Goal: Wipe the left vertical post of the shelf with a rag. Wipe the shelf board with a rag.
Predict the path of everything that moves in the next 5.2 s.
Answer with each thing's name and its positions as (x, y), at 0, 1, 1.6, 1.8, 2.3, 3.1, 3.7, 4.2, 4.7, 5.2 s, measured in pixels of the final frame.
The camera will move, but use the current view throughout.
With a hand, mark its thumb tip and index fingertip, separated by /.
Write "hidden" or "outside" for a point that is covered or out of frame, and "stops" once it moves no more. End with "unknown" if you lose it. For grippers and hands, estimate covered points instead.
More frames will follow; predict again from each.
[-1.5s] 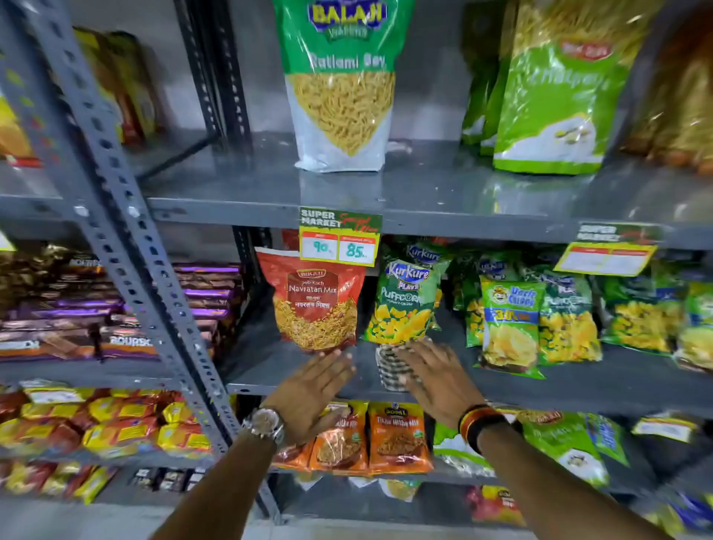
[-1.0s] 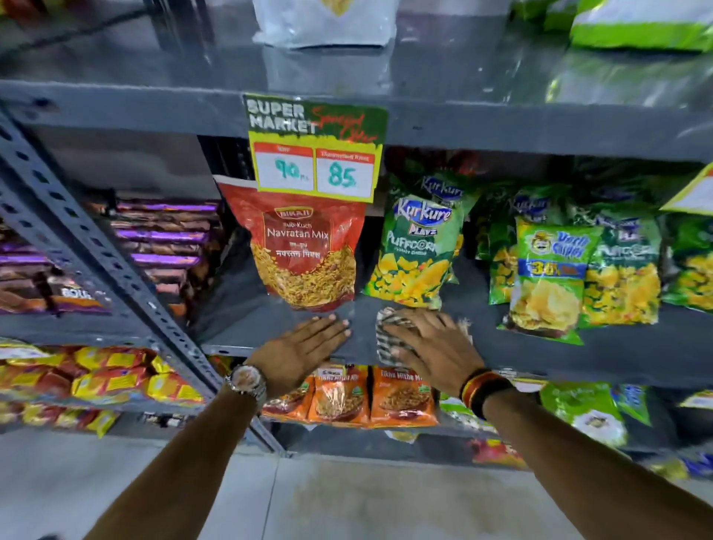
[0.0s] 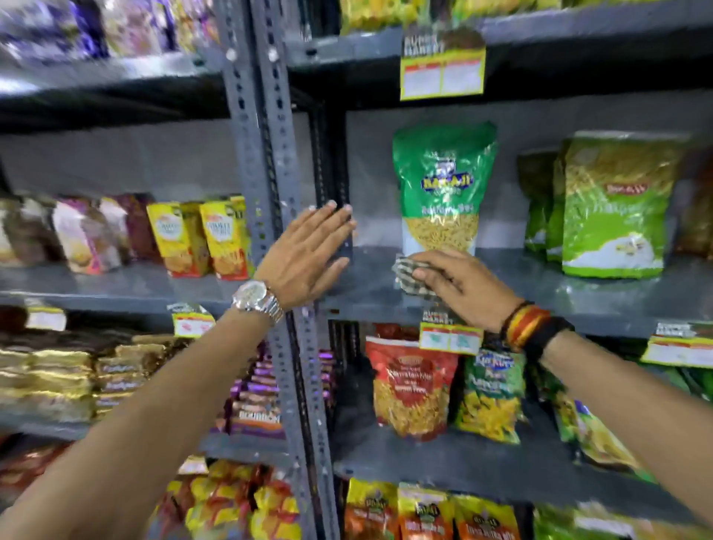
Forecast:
checkered rag: (410, 276) (347, 248) (333, 253) (325, 273) (350, 255) (338, 288) (353, 274) (379, 269) (432, 284) (432, 283)
left hand: (344, 258)/(350, 223) (317, 209)/(329, 170) (318, 208)/(330, 171) (318, 209)/(330, 171) (318, 209)/(331, 171) (318, 209)/(331, 171) (318, 209)/(331, 171) (318, 209)/(332, 172) (326, 217)/(331, 177) (398, 305)/(390, 279)
right hand: (421, 272)/(410, 263) (341, 244)/(346, 244) (331, 253)/(330, 252) (328, 273)/(322, 271) (346, 253)/(342, 250) (336, 286)/(324, 281) (351, 274)/(340, 267) (385, 269)/(371, 261) (435, 283)/(418, 274) (438, 281)/(428, 274)

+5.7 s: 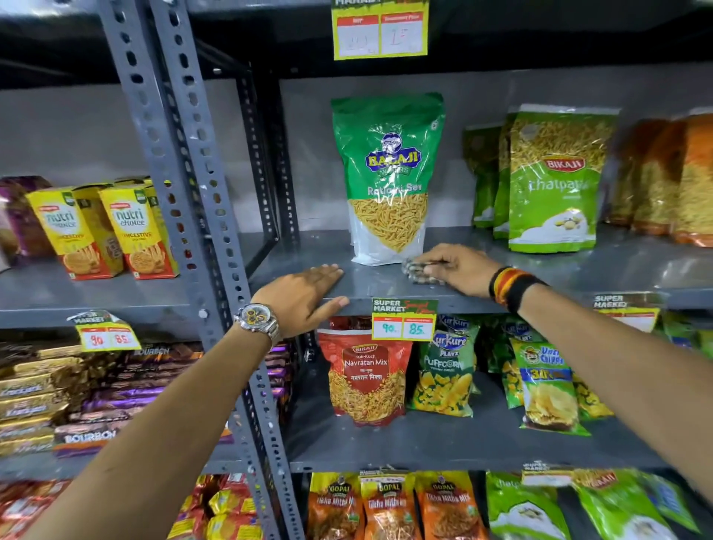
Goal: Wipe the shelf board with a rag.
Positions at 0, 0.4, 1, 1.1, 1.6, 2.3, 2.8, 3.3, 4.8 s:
checkered rag: (420, 273) (439, 272) (439, 216) (434, 218) (423, 229) (453, 247) (438, 265) (471, 291) (609, 257)
left hand: (344, 297)/(340, 267) (359, 297)/(353, 266) (421, 297)/(422, 270) (419, 296)/(421, 269) (420, 296)/(420, 268) (405, 298)/(400, 265) (408, 299)/(396, 267) (409, 300)/(397, 270) (503, 296)/(477, 267)
right hand: (427, 274)/(416, 268) (446, 267)/(433, 261) (445, 215)/(437, 211) (437, 216)/(430, 213) (423, 231)/(418, 227) (452, 246)/(446, 240) (443, 265)/(433, 258) (479, 288)/(463, 280) (612, 254)/(590, 245)

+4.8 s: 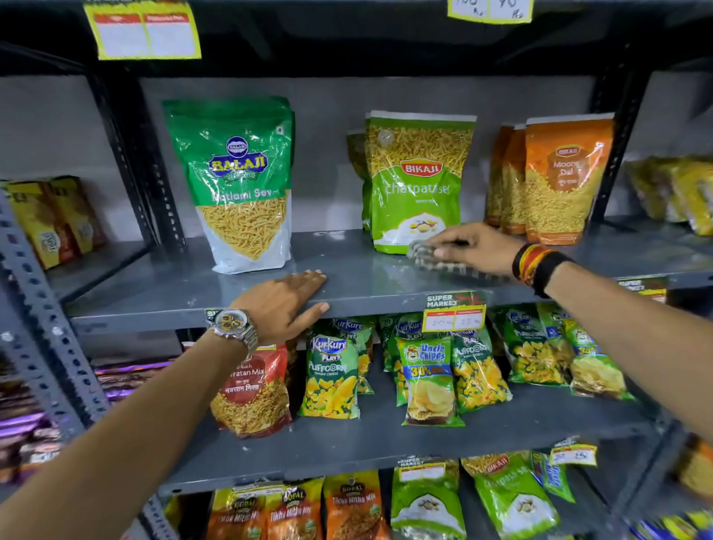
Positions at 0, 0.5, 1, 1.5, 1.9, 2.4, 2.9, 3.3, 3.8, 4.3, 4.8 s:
checkered rag: (437, 259) (430, 254) (468, 264) (413, 265) (463, 265) (496, 236) (537, 259) (470, 221) (449, 224) (474, 242) (489, 255)
left hand: (328, 302)/(323, 273) (408, 297)/(395, 269) (407, 295)/(399, 267) (394, 296)/(379, 265) (397, 295)/(378, 267) (476, 290)/(461, 260) (474, 294)/(463, 264) (479, 292)/(471, 259) (479, 292)/(468, 260) (477, 294)/(471, 261) (485, 293)/(467, 262)
right hand: (437, 256)/(423, 248) (431, 252)/(422, 247) (464, 261)/(447, 255) (417, 262)/(406, 256) (466, 263)/(454, 259) (500, 232)/(488, 227) (543, 254)/(523, 251) (474, 218)/(469, 219) (447, 225)/(444, 225) (476, 242)/(467, 240) (492, 253)/(480, 249)

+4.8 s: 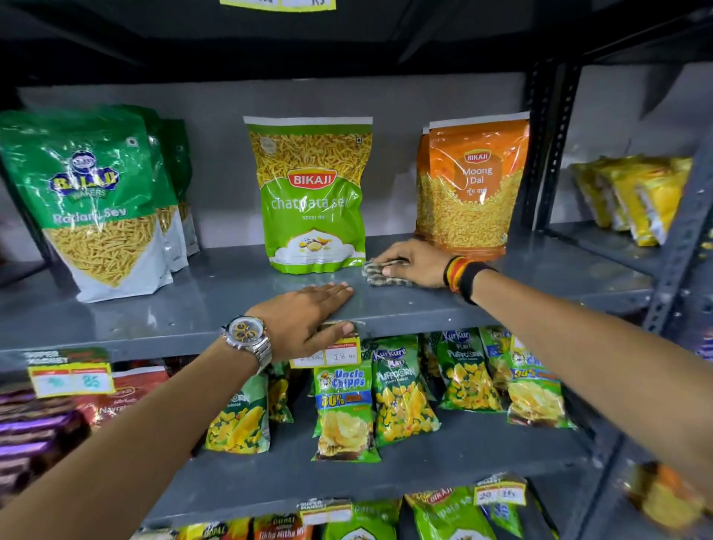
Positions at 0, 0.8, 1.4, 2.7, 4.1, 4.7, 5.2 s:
checkered rag: (384, 274) (501, 244) (475, 264) (534, 221) (570, 252) (535, 267) (487, 289)
left hand: (349, 324)/(349, 285) (392, 317)/(381, 281) (447, 312)/(428, 276) (516, 302)/(493, 268) (485, 307)/(462, 271) (458, 310)/(445, 273) (455, 310)/(442, 276)
right hand: (385, 272)/(377, 267) (497, 236)/(487, 230) (479, 258)/(466, 253) (533, 216)/(528, 213) (578, 249)/(571, 246) (537, 266)/(528, 260) (494, 287)/(480, 279)

